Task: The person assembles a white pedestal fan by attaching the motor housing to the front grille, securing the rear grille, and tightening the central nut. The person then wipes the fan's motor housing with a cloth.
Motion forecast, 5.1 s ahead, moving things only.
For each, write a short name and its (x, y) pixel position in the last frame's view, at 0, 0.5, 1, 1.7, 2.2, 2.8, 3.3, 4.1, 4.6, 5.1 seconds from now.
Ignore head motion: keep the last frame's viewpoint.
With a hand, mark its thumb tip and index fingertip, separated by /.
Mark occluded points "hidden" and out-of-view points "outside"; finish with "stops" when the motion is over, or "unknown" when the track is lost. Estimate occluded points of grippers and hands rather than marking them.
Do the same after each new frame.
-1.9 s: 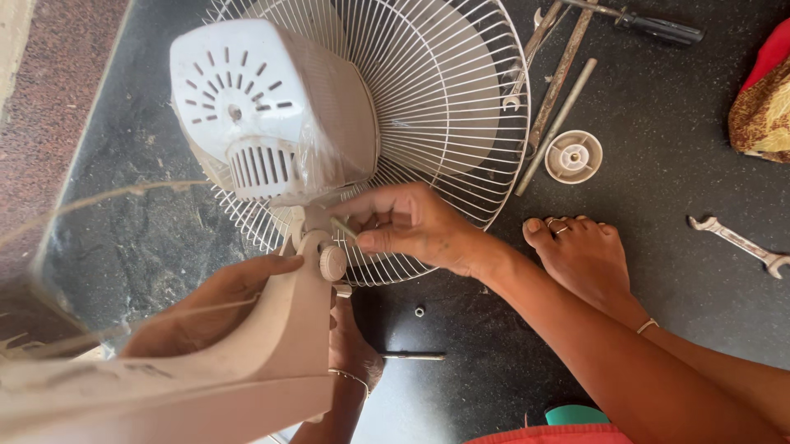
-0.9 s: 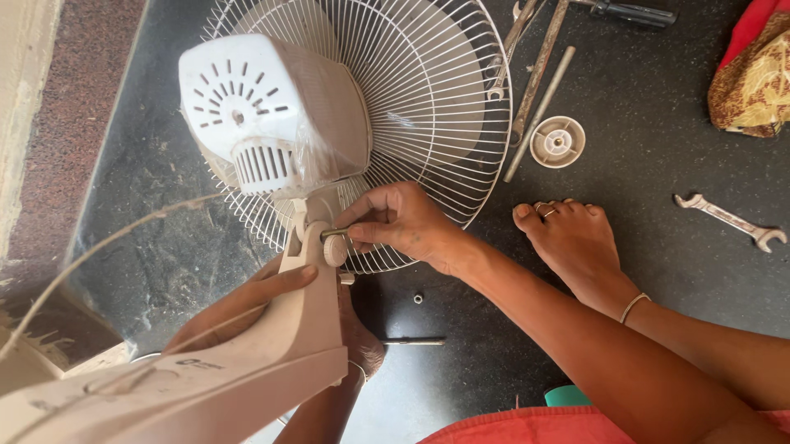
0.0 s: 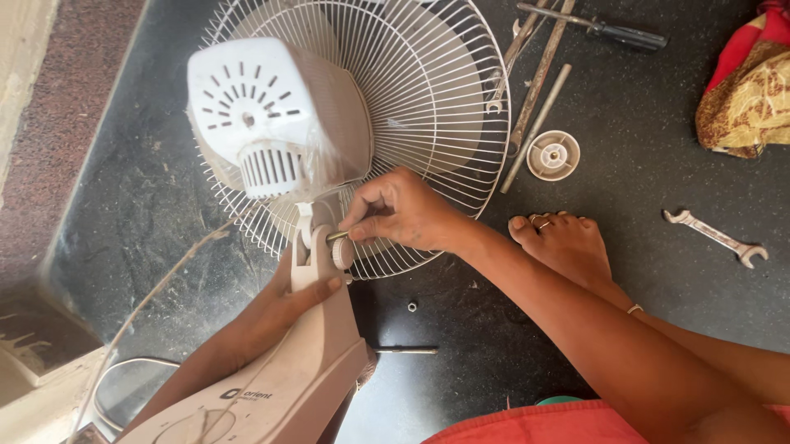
white fan with hinged stand: (316, 261) (319, 264) (321, 265) (318, 264) (319, 263) (325, 253) (321, 239) (311, 199) (346, 222) (345, 240)
small metal bolt: (338, 234) (336, 234) (337, 232) (386, 230) hidden hidden hidden hidden hidden hidden
left hand: (335, 282)/(311, 238) (354, 334)/(324, 275) (355, 322)/(320, 264) (341, 319)/(330, 293) (303, 288)/(311, 276) outside/(211, 367) (185, 435)/(201, 388) (270, 347)/(280, 281) outside/(82, 400) outside
right hand: (350, 239)/(345, 228) (354, 232)/(347, 234) (348, 233)/(345, 222) (363, 198)/(364, 228) (298, 298)/(324, 282) (307, 262)/(321, 264) (301, 250)/(320, 236) (301, 216)/(318, 205) (330, 241)/(352, 238) (331, 262)/(353, 253)

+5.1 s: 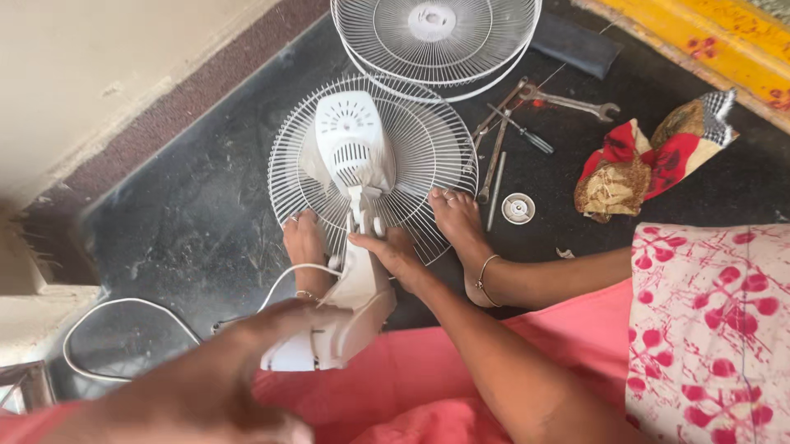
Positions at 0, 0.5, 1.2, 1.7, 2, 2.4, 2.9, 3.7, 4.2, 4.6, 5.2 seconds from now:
white fan with hinged stand: (363, 232) (356, 223) (359, 223) (358, 219) (359, 221) (353, 222) (367, 225) (363, 230) (341, 240) (316, 248) (292, 256)
small metal bolt: hidden hidden hidden hidden hidden hidden (379, 208) (372, 193) (365, 204) (351, 192) (216, 267)
left hand: (294, 427)/(326, 325) (286, 324)/(337, 283) (307, 318)/(332, 273) (319, 317)/(340, 266) (310, 323)/(343, 283) (300, 316)/(306, 255) (334, 338)/(343, 313) (337, 344)/(349, 321) (328, 339)/(329, 327) (313, 345)/(319, 317) (231, 261)/(202, 233)
right hand: (355, 240)/(362, 245) (349, 235)/(357, 239) (347, 230)/(366, 235) (350, 231)/(366, 240) (350, 230)/(364, 235) (377, 208)/(379, 214) (384, 198)/(385, 199) (383, 196)/(381, 194) (371, 203)/(360, 209) (355, 195)/(354, 197) (224, 257)/(228, 248)

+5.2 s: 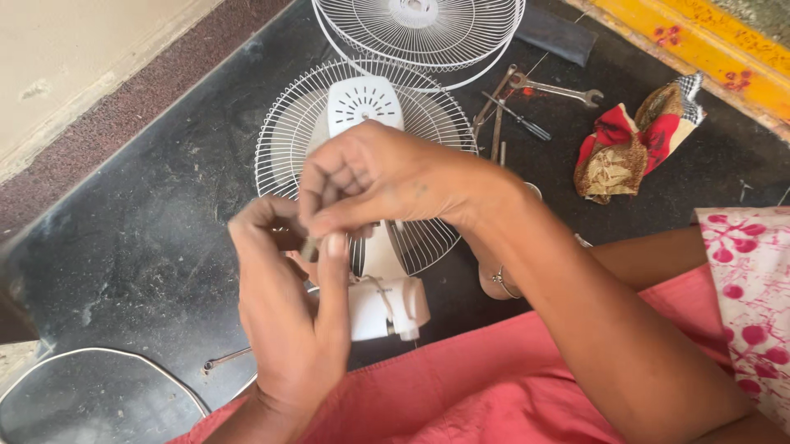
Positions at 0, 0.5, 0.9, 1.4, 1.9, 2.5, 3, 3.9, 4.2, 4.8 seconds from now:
white fan with hinged stand: (378, 232) (378, 232) (378, 232) (364, 234) (359, 227) (359, 234) (359, 237) (360, 237) (363, 236) (378, 237)
small metal bolt: (310, 247) (270, 214) (271, 213) (274, 181) (321, 204) (358, 223) (357, 226) hidden hidden hidden
left hand: (332, 236)/(290, 208) (257, 214)/(259, 198) (267, 212)/(273, 199) (264, 181)/(292, 174) (350, 212)/(349, 206) (349, 224)/(348, 217) (355, 218)/(353, 213) (359, 216)/(362, 229) (353, 213)/(348, 218) (358, 215)/(319, 213)
right hand: (319, 234)/(315, 225) (267, 175)/(266, 174) (387, 375)/(369, 233) (384, 327)/(372, 276) (391, 344)/(364, 290) (401, 348)/(369, 286) (400, 350)/(372, 288) (401, 344)/(371, 288) (403, 340)/(369, 291) (398, 370)/(348, 300)

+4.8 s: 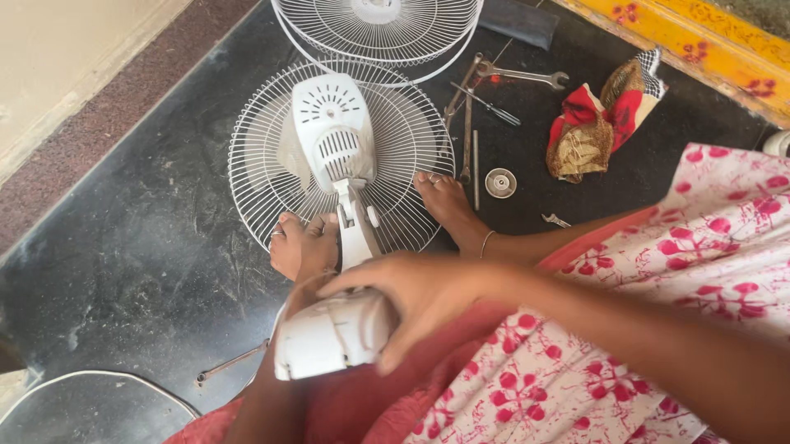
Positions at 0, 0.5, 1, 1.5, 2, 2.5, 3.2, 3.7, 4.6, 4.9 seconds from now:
left hand: (336, 218)/(296, 220) (331, 214)/(305, 217) (334, 211)/(327, 208) (334, 221)/(340, 209) (328, 215)/(333, 208) (332, 225)/(334, 216) (323, 211)/(332, 200) (328, 220)/(332, 208) (324, 219)/(328, 219) (328, 216)/(328, 208)
right hand: (384, 360)/(329, 296) (408, 196)/(404, 202) (421, 174)/(416, 182) stops

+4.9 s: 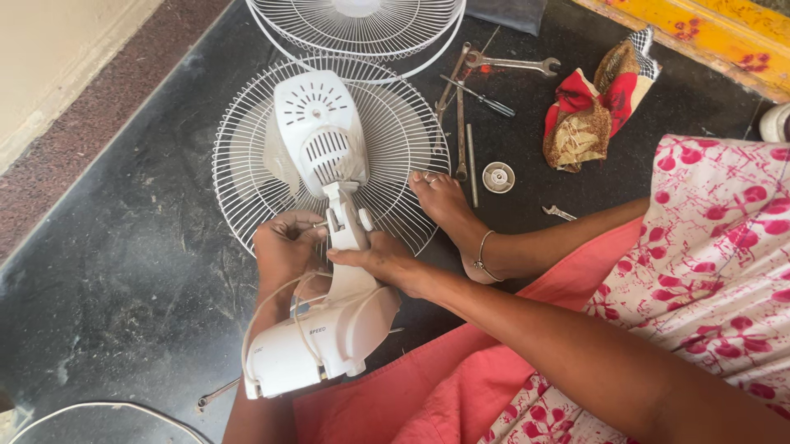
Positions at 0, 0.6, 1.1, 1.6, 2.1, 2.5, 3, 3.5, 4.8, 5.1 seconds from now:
left hand: (320, 229)/(319, 220) (316, 232)/(320, 213) (317, 223)/(317, 212) (318, 219)/(317, 224) (326, 226)/(318, 211) (307, 223)/(314, 217) (317, 222)/(319, 229) (311, 222)/(312, 219) (310, 224)/(311, 220) (309, 217)/(292, 226)

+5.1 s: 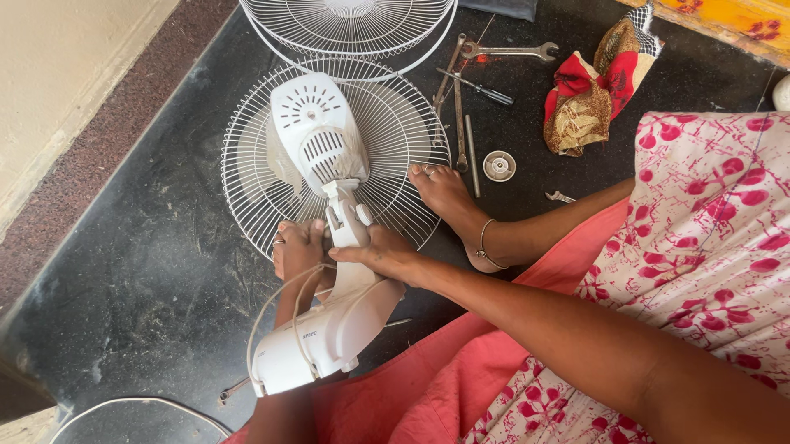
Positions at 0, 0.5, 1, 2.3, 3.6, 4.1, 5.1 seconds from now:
left hand: (318, 218)/(302, 228) (320, 218)/(320, 216) (323, 228)/(321, 215) (322, 220)/(326, 233) (315, 215)/(320, 227) (315, 216)/(325, 227) (330, 228)/(323, 224)
right hand: (415, 178)/(414, 172) (416, 176)/(415, 174) (340, 258)/(349, 252) (338, 256)/(349, 255) (338, 257)/(352, 251) (338, 255)/(343, 248) (336, 254)/(338, 242)

